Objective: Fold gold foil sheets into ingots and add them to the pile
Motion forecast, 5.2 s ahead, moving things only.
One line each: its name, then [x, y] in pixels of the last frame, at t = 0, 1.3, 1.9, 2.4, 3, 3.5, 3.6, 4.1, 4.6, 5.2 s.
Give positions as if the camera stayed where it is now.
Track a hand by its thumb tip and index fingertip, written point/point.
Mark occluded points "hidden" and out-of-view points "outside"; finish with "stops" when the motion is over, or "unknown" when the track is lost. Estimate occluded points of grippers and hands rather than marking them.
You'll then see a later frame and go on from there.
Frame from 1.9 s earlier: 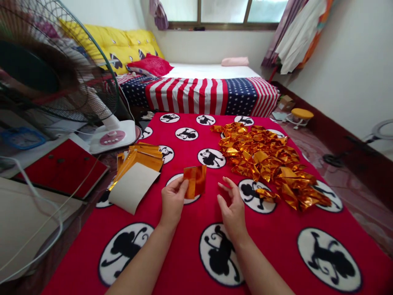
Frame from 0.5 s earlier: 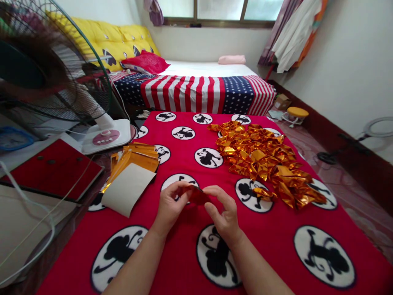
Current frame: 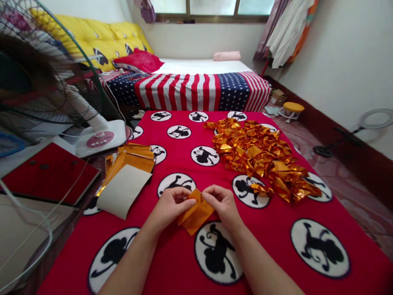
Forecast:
folded gold foil sheet: [196, 212] [192, 220] [194, 223] [192, 222] [193, 219] [196, 219] [197, 219] [196, 221] [192, 222] [195, 210]
left hand: [199, 201]/[195, 199] [197, 201]/[195, 208] [197, 201]/[187, 214] [193, 197]/[190, 207] [198, 204]/[198, 205] [197, 201]/[195, 212] [198, 201]/[195, 212] [197, 201]/[196, 210] [194, 193]/[184, 212] [193, 201]/[198, 202]
right hand: [203, 194]/[203, 199] [197, 200]/[196, 202] [199, 205]/[192, 201] [202, 203]/[192, 196] [200, 202]/[195, 200] [201, 200]/[196, 199] [200, 200]/[196, 198] [201, 203]/[195, 199] [201, 199]/[193, 199] [198, 202]/[191, 200]

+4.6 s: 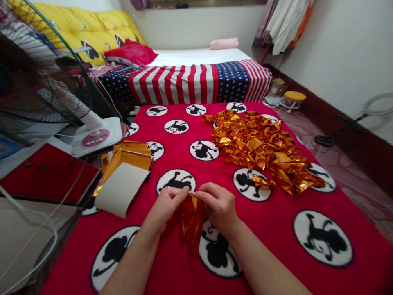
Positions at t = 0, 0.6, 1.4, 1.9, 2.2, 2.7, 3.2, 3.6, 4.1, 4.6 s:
folded gold foil sheet: [192, 219] [194, 207] [198, 219] [196, 227] [201, 226] [198, 214] [199, 216] [195, 211] [183, 197] [186, 196]
left hand: [193, 190]/[183, 209] [192, 198]/[197, 198] [188, 203]/[195, 202] [189, 205]/[192, 209] [190, 206]/[193, 211] [193, 214]/[198, 202] [191, 205]/[192, 207] [188, 204]/[189, 207] [181, 203]/[184, 206] [195, 215]/[200, 214]
right hand: [200, 195]/[192, 196] [197, 199]/[189, 197] [195, 203]/[199, 206] [195, 203]/[200, 208] [197, 204]/[200, 210] [199, 198]/[203, 206] [197, 202]/[201, 209] [197, 199]/[197, 210] [195, 200]/[194, 182] [203, 189]/[197, 192]

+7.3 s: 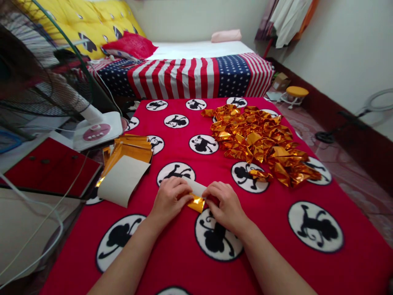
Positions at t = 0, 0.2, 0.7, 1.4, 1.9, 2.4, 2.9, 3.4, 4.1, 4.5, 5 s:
folded gold foil sheet: [195, 194] [194, 194] [194, 181] stops
left hand: [193, 194]/[191, 193] [192, 195]/[192, 196] [191, 196]/[200, 195] [195, 195]/[201, 191] [193, 199]/[199, 196] [196, 199]/[197, 202] [196, 197]/[199, 192] stops
right hand: [208, 200]/[203, 200] [209, 201]/[204, 203] [207, 197]/[200, 197] [204, 196]/[200, 195] [206, 196]/[202, 197] [208, 191]/[204, 192] [204, 193]/[201, 198] [201, 194]/[202, 198] [203, 195]/[202, 199] stops

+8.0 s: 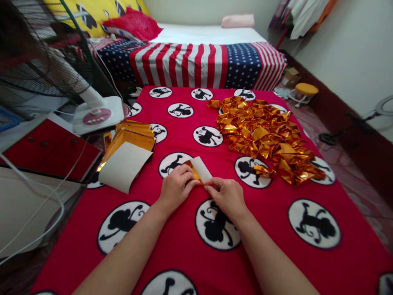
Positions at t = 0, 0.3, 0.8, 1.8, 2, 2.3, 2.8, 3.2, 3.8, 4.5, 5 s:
left hand: [198, 180]/[195, 182] [197, 180]/[195, 183] [198, 188]/[199, 186] [200, 186]/[201, 185] [200, 186]/[201, 186] [201, 186]/[201, 187] [201, 186]/[201, 187] [201, 186]/[201, 186] [202, 187]/[202, 186] [202, 184]/[201, 186] [197, 181]/[197, 183]

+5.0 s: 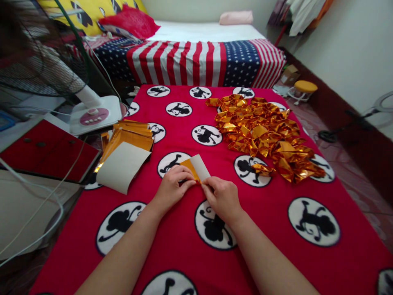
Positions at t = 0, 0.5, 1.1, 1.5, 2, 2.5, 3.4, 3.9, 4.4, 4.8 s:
right hand: [204, 185]/[202, 187] [204, 184]/[205, 186] [204, 183]/[204, 186] [204, 183]/[206, 185] [206, 185]/[208, 185] [204, 187]/[198, 184] [206, 194]/[198, 187] [216, 192]/[206, 191] [216, 194]/[203, 189] [215, 186]/[207, 169]

